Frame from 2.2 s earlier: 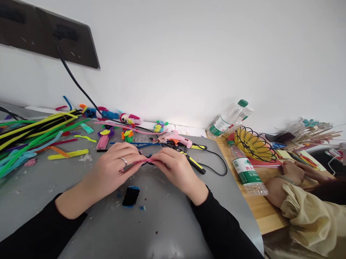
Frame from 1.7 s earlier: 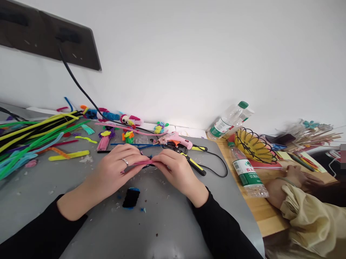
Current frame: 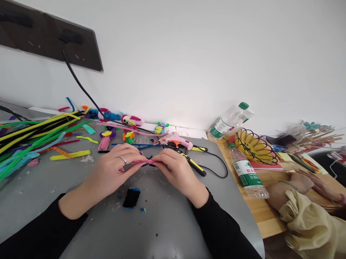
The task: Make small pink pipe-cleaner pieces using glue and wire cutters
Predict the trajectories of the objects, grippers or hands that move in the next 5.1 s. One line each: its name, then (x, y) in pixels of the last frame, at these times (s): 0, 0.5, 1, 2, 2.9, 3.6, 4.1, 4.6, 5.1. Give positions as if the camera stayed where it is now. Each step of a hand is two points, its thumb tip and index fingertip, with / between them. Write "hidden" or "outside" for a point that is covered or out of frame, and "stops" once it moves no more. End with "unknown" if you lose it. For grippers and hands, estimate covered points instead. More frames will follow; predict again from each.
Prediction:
pink pipe-cleaner piece: (146, 162) (147, 163) (148, 162) (147, 159) (149, 157) (147, 159) (149, 159) (146, 157) (131, 144)
left hand: (143, 159)/(148, 161) (144, 160)/(148, 162) (144, 160)/(148, 162) (142, 158)/(147, 160) (140, 156)/(143, 158) (143, 159)/(145, 156) (140, 157)/(143, 159) (141, 156)/(146, 151) (122, 139)/(128, 144)
right hand: (153, 162)/(149, 163) (153, 163)/(150, 163) (154, 162)/(150, 163) (153, 163)/(150, 156) (152, 163)/(151, 151) (158, 158)/(152, 160) (153, 163)/(151, 159) (153, 161)/(149, 163) (184, 156)/(186, 156)

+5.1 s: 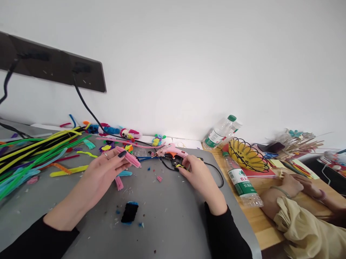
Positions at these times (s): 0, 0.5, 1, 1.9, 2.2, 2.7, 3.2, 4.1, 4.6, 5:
pink pipe-cleaner piece: (130, 158) (118, 166) (124, 152) (134, 156) (138, 159) (142, 162) (143, 163) (132, 156) (125, 151) (125, 150)
yellow and black wire cutters: (182, 165) (183, 160) (197, 149) (185, 172) (163, 184) (161, 185) (164, 183) (170, 183) (187, 183) (187, 158)
left hand: (122, 153)/(128, 158) (124, 154)/(129, 153) (131, 157)/(133, 159) (133, 161)/(139, 169) (133, 163)/(137, 173) (138, 167)/(137, 173) (141, 168)/(143, 173) (133, 158)/(133, 162) (126, 154)/(125, 162) (125, 153)/(126, 157)
right hand: (181, 167)/(183, 167) (191, 167)/(187, 162) (202, 151)/(207, 149) (188, 188)/(186, 164) (171, 198)/(169, 181) (166, 197)/(166, 180) (171, 195)/(170, 186) (181, 198)/(176, 179) (195, 196)/(189, 179) (189, 166)/(188, 152)

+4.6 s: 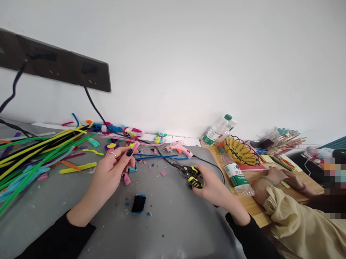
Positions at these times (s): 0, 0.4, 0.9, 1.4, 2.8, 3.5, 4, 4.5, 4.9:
pink pipe-cleaner piece: (134, 147) (134, 146) (133, 146) (134, 147) (147, 161) (145, 157) (146, 160) stops
yellow and black wire cutters: (191, 175) (189, 154) (187, 172) (191, 173) stops
pink hot glue gun: (178, 148) (178, 148) (178, 148) (179, 144) (184, 144) stops
left hand: (137, 150)/(133, 158) (136, 149)/(133, 153) (136, 149)/(132, 156) (137, 149)/(133, 156) (147, 161)/(143, 175) (139, 154)/(138, 162) (141, 159)/(141, 160) (142, 161)/(143, 161) (142, 162)/(143, 162)
right hand: (196, 187)/(190, 173) (189, 162)/(188, 148) (192, 182)/(187, 166) (188, 151)/(187, 151) (150, 160)/(151, 162) (152, 158)/(152, 155) (151, 161)/(144, 161) stops

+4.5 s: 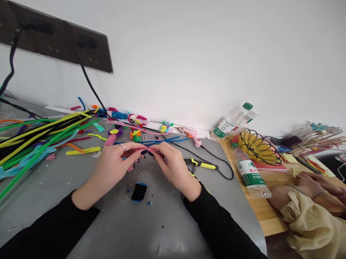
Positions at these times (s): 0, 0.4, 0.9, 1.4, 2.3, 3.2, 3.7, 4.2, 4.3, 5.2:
pink pipe-cleaner piece: (148, 150) (147, 150) (148, 149) (146, 149) (155, 147) (143, 146) (146, 146) (141, 140) (139, 139) (137, 140)
small pink pipe-cleaner piece: hidden hidden hidden hidden hidden hidden (149, 151) (144, 143) stops
left hand: (143, 149)/(146, 149) (143, 150)/(146, 151) (145, 150)/(146, 150) (145, 147)/(139, 164) (152, 154)/(157, 145) (139, 144)/(141, 146) (144, 149)/(144, 149) (139, 145)/(138, 144) (137, 145)/(136, 142) (134, 144)/(135, 141)
right hand: (152, 151)/(146, 151) (152, 152)/(146, 152) (153, 152)/(148, 155) (156, 151)/(154, 158) (159, 145)/(156, 152) (149, 150)/(145, 151) (150, 149)/(153, 158) (166, 148)/(161, 142) (175, 154)/(171, 149) (202, 158)/(202, 162)

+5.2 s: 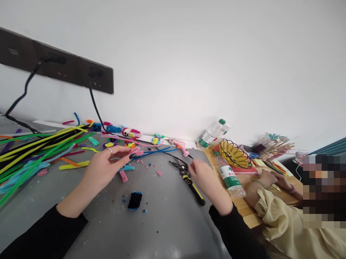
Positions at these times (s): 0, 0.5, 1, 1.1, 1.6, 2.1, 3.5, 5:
pink hot glue gun: (180, 146) (183, 142) (168, 138) (168, 139) (165, 146) stops
right hand: (190, 165)/(190, 168) (182, 145)/(184, 145) (165, 149)/(172, 149) (164, 150)/(172, 153) (164, 154)/(166, 150) (165, 155)/(165, 147) (165, 155)/(165, 152) (169, 155)/(168, 149)

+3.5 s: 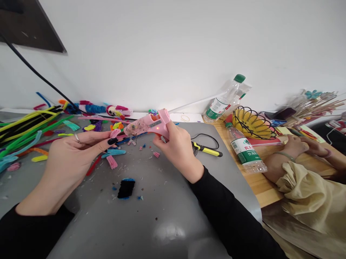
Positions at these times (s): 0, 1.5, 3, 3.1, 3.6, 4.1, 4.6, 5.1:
pink pipe-cleaner piece: (115, 134) (112, 133) (128, 149) stops
small pink pipe-cleaner piece: (122, 136) (122, 136) (132, 144) (134, 145) hidden hidden hidden hidden
pink hot glue gun: (150, 124) (154, 122) (170, 125) stops
left hand: (113, 140)/(111, 134) (110, 140)/(107, 134) (114, 147)/(125, 148) (114, 149)/(126, 149) (121, 151)/(130, 146) (120, 149)/(128, 148) stops
right hand: (160, 135)/(161, 130) (165, 134)/(164, 127) (125, 156)/(133, 139) (125, 156)/(132, 143) (128, 154)/(132, 147) (133, 151)/(132, 150) (134, 151)/(130, 150) (135, 150)/(128, 150)

